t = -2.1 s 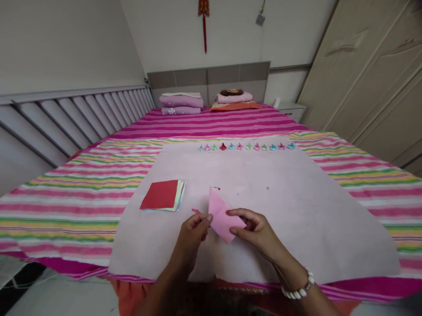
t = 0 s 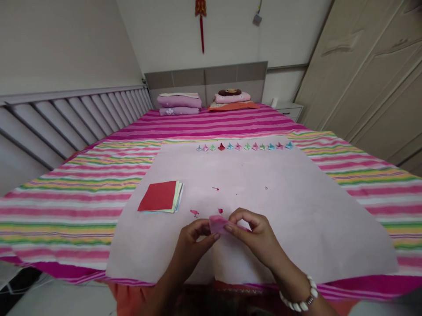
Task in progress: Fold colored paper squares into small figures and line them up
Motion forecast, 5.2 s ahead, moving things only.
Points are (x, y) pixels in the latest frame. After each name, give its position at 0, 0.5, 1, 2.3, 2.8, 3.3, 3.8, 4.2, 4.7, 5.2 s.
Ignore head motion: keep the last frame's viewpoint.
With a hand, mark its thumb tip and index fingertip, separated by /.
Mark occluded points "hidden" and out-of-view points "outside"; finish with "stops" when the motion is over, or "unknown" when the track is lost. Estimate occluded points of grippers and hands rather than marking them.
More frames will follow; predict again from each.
pink paper square: (219, 225) (210, 213) (215, 219) (219, 224) (217, 213) (222, 221) (232, 226) (226, 230) (226, 229) (228, 235)
left hand: (219, 232)/(220, 227) (216, 216)/(221, 218) (218, 218)/(217, 231) (218, 216)/(219, 223) (220, 219)/(221, 235) (188, 211)/(197, 208) (217, 236)/(220, 219) (216, 228)/(220, 220) (219, 217)/(226, 222) (217, 210)/(214, 223)
right hand: (226, 224)/(231, 230) (216, 233)/(218, 227) (211, 237)/(213, 245) (235, 204)/(230, 207) (218, 223)/(221, 231) (222, 229)/(225, 234) (226, 236)/(225, 235) (228, 237)/(229, 240) (230, 219)/(229, 232) (228, 223)/(229, 232)

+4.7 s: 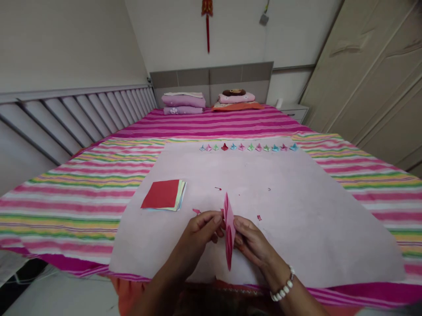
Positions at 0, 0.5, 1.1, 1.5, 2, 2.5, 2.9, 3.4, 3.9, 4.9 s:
pink paper square: (229, 229) (231, 235) (229, 234) (233, 228) (233, 227) (224, 229) (219, 229) (217, 227) (219, 227) (219, 231)
left hand: (222, 216)/(229, 222) (221, 209)/(217, 222) (222, 211)/(219, 221) (232, 225)/(226, 229) (234, 227)/(231, 230) (226, 226)/(222, 211) (216, 221)/(216, 206) (216, 223)/(213, 206) (213, 222)/(214, 209) (213, 222)/(215, 210)
right hand: (233, 219)/(232, 232) (231, 223)/(232, 233) (229, 223)/(232, 232) (231, 220)/(233, 230) (232, 218)/(233, 228) (229, 218)/(234, 231) (223, 218)/(219, 222) (218, 224)/(216, 215) (224, 226)/(219, 212) (226, 225)/(216, 210)

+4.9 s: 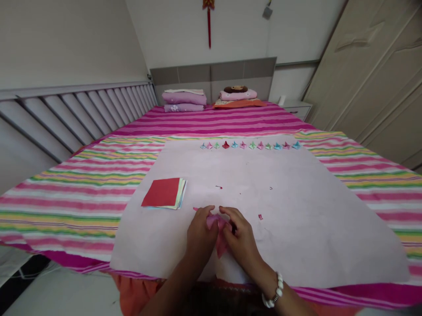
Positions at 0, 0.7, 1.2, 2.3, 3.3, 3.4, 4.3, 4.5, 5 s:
pink paper square: (220, 230) (223, 227) (223, 234) (219, 225) (221, 221) (221, 221) (219, 217) (215, 212) (210, 215)
left hand: (214, 221)/(216, 208) (220, 222)/(216, 211) (216, 223)/(220, 222) (215, 221)/(216, 223) (228, 238)/(225, 232) (228, 237)/(227, 231) (225, 225)/(226, 226) (222, 219)/(223, 221) (221, 225)/(220, 222)
right hand: (227, 224)/(217, 209) (227, 221)/(221, 208) (228, 226)/(220, 220) (228, 237)/(214, 232) (224, 227)/(225, 233) (224, 227)/(225, 232) (226, 223)/(222, 216) (226, 224)/(225, 218) (220, 230)/(222, 231)

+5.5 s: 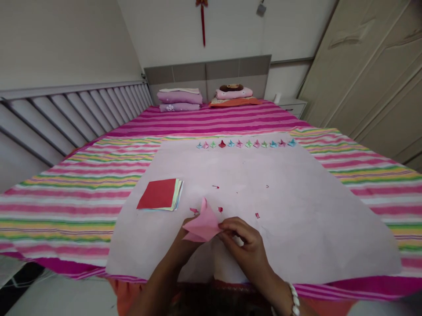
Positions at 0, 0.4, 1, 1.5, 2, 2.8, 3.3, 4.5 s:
pink paper square: (203, 225) (204, 223) (206, 225) (204, 236) (210, 237) (209, 217) (213, 217) (218, 225)
left hand: (213, 220)/(213, 214) (215, 230)/(213, 227) (219, 234)/(219, 227) (213, 241)/(214, 239) (219, 240)/(221, 239) (217, 223)/(215, 226) (217, 219)/(216, 222) (220, 224)/(220, 223)
right hand: (222, 232)/(219, 229) (222, 232)/(218, 235) (221, 233)/(223, 235) (221, 234)/(223, 232) (222, 235)/(224, 223) (219, 234)/(224, 236) (221, 230)/(225, 229) (225, 228)/(226, 211)

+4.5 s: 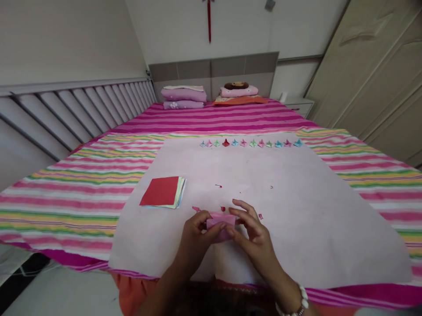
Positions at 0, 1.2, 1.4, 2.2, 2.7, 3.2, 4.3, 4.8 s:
pink paper square: (221, 225) (223, 233) (223, 233) (228, 229) (226, 231) (228, 235) hidden (226, 224)
left hand: (223, 223)/(223, 223) (227, 231)/(221, 235) (227, 231)/(222, 233) (224, 226)/(221, 225) (225, 224)/(224, 225) (226, 227)/(224, 226) (227, 229)/(226, 220) (223, 226)/(223, 225)
right hand: (229, 228)/(230, 210) (229, 228)/(220, 228) (229, 227)/(221, 232) (233, 222)/(229, 223) (231, 222)/(222, 222) (230, 223)/(227, 216) unknown

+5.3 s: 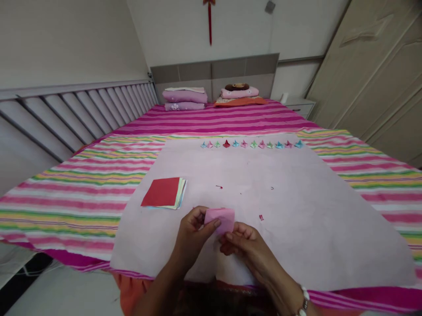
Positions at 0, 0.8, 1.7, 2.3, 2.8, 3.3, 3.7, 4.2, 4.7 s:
pink paper square: (220, 220) (228, 221) (228, 219) (229, 217) (228, 217) (225, 224) (229, 224) (224, 228) (228, 219)
left hand: (220, 220)/(214, 215) (214, 223)/(216, 222) (217, 228)/(214, 234) (219, 223)/(218, 221) (220, 227)/(216, 213) (226, 221)/(220, 230) (225, 227)/(213, 241) (226, 222)/(222, 225) (216, 214)/(217, 233)
right hand: (226, 234)/(224, 232) (239, 222)/(240, 226) (236, 212)/(237, 215) (238, 210)/(237, 214) (237, 210)/(238, 216) (233, 214)/(235, 223) (237, 213)/(239, 221) (230, 215)/(233, 222) (230, 218)/(233, 227)

